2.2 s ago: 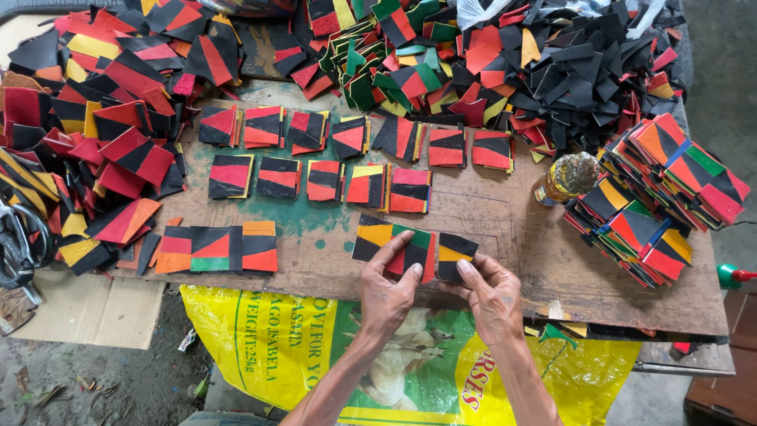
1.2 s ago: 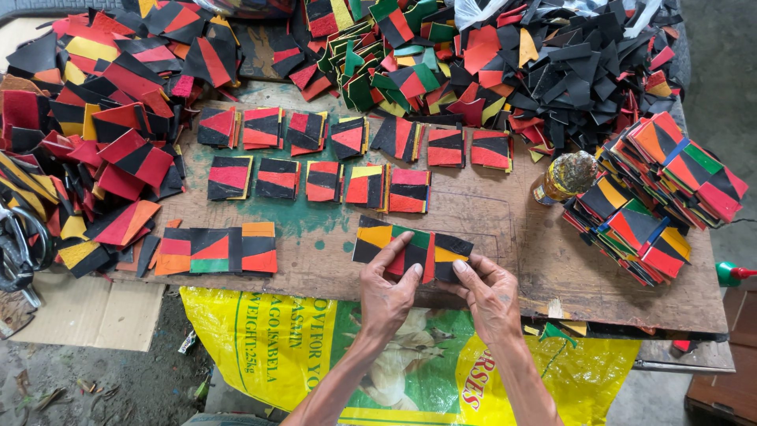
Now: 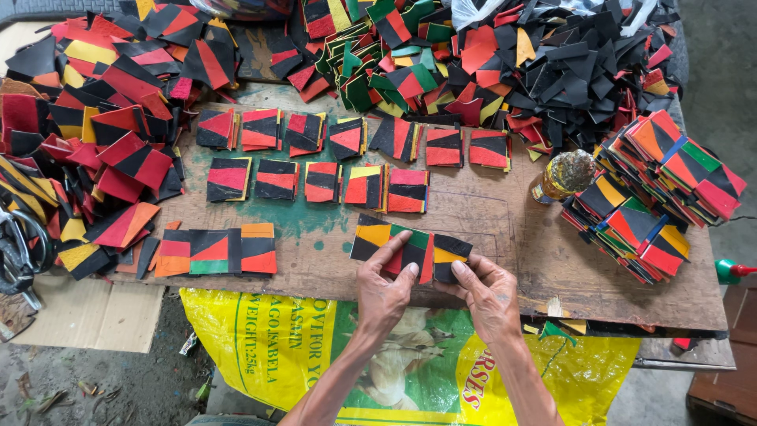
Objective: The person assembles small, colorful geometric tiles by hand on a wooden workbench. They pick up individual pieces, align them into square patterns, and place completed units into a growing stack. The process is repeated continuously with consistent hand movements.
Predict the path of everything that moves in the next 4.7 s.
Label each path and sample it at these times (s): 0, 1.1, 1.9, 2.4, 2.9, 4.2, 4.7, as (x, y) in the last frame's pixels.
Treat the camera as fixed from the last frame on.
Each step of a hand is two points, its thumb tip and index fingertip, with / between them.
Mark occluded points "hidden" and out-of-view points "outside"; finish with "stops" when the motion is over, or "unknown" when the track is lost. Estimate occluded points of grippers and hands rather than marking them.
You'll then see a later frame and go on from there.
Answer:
right hand: (459, 266)/(451, 255) (455, 267)/(449, 254) (440, 277)/(448, 244) stops

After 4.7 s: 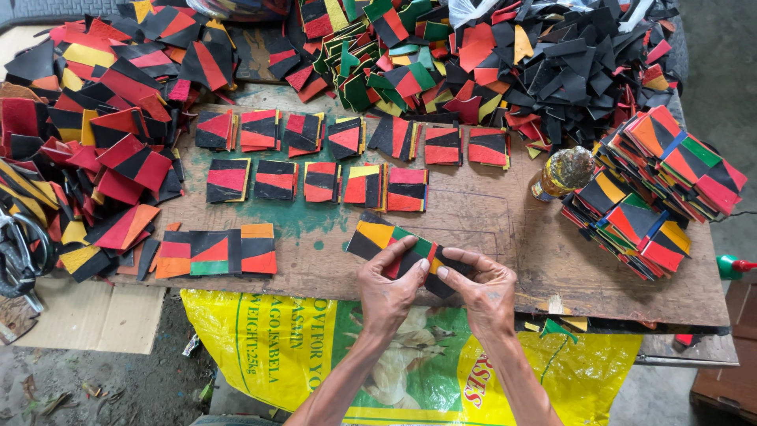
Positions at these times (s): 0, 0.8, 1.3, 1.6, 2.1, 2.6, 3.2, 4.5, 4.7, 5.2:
right hand: (441, 273)/(446, 252) (444, 263)/(449, 249) (441, 262)/(446, 250) (442, 264)/(447, 250) (439, 262)/(443, 249) (438, 267)/(445, 239) (438, 270)/(453, 243) (440, 275)/(452, 241) (438, 275)/(452, 243) (442, 272)/(455, 235)

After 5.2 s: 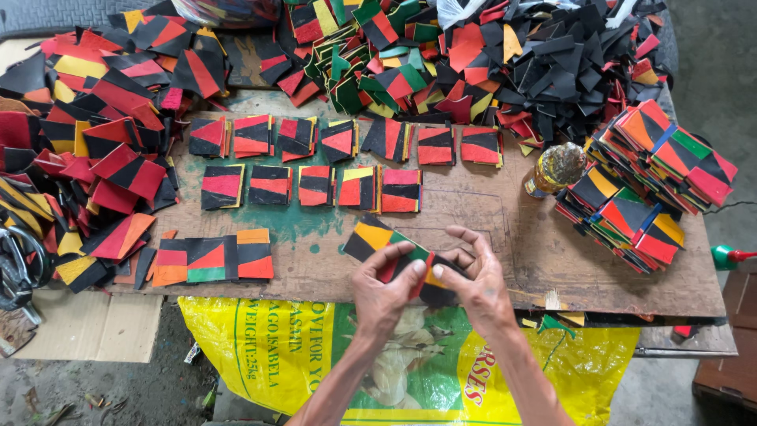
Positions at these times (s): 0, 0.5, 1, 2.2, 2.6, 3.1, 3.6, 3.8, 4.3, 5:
left hand: (421, 267)/(414, 250) (420, 267)/(410, 247) (410, 260)/(405, 240) (364, 280)/(363, 263) (381, 266)/(368, 243) (382, 269)/(372, 246) (358, 264)/(343, 247) (337, 266)/(329, 251) (356, 261)/(341, 239) (356, 256)/(342, 233)
right hand: (437, 271)/(449, 234) (431, 277)/(450, 239) (434, 272)/(442, 244) (481, 270)/(483, 253) (430, 264)/(426, 249) (423, 283)/(418, 258) (476, 261)/(472, 243) (485, 280)/(481, 268) (409, 273)/(406, 253) (432, 267)/(437, 235)

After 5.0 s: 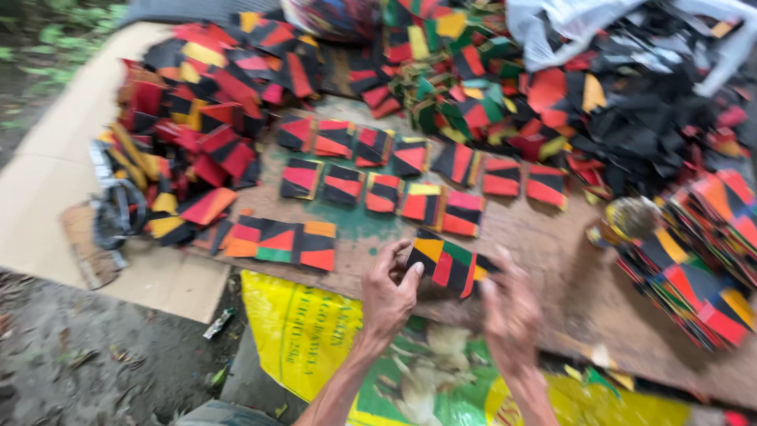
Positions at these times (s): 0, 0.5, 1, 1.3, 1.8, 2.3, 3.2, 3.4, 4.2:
yellow, green, red and black tile strip: (447, 265) (275, 233) (280, 238) stops
red tile with black stripe: (461, 214) (461, 214) (461, 214) (461, 214) (461, 214) (482, 219) (415, 254) (410, 253) (516, 248)
left hand: (414, 261)/(404, 237) (227, 234)/(220, 220) (233, 233)/(214, 213) (431, 254)/(437, 230) (459, 210)/(480, 195) (474, 211)/(507, 184) (377, 256)/(379, 230) (375, 259)/(377, 234) (396, 291)/(415, 275)
right hand: (484, 287)/(494, 257) (493, 287)/(499, 269) (501, 298)/(505, 281) (500, 297)/(505, 283) (505, 300)/(511, 286) (504, 302)/(509, 287) (417, 286)/(415, 253) (412, 280)/(411, 249) (515, 266)/(533, 251)

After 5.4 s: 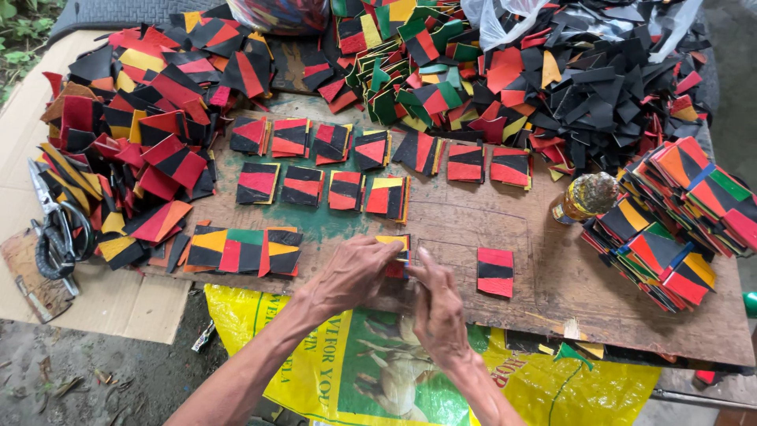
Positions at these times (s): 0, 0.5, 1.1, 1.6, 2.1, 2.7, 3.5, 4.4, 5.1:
yellow, black and green tile: (393, 252) (358, 185) (449, 255) (459, 261) (444, 264) (442, 268) (459, 262) (453, 242) (433, 266)
left hand: (385, 269)/(400, 246) (354, 189)/(340, 150) (433, 265)/(455, 213) (445, 284)/(466, 222) (452, 266)/(440, 230) (429, 291)/(454, 240) (449, 284)/(460, 240) (461, 247)/(452, 237) (441, 283)/(444, 254)
right hand: (425, 288)/(426, 251) (410, 274)/(414, 241) (492, 297)/(511, 237) (490, 295)/(522, 233) (493, 295)/(524, 235) (489, 294)/(519, 230) (490, 296)/(516, 232) (487, 295)/(518, 233) (497, 286)/(494, 274)

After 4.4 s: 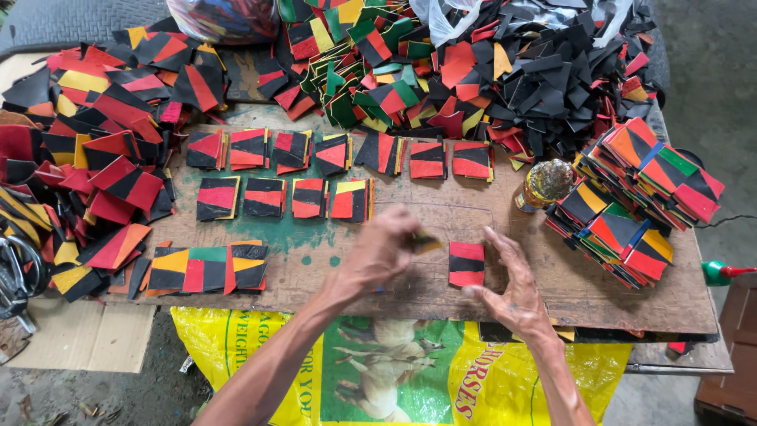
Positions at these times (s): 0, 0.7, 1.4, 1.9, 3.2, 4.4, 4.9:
red tile with black stripe: (466, 264) (466, 283) (449, 286) stops
yellow, black and green tile: (423, 243) (404, 270) (409, 283) stops
left hand: (431, 248)/(422, 238) (412, 286)/(414, 256) (409, 293)/(419, 257) (408, 294)/(418, 258) (409, 297)/(416, 257) (413, 297)/(415, 255) (414, 291)/(413, 255)
right hand: (460, 294)/(487, 230) (469, 285)/(466, 272) (443, 295)/(447, 272) (442, 296)/(445, 273) (440, 297)/(442, 274) (430, 305)/(441, 268) (428, 305)/(440, 268)

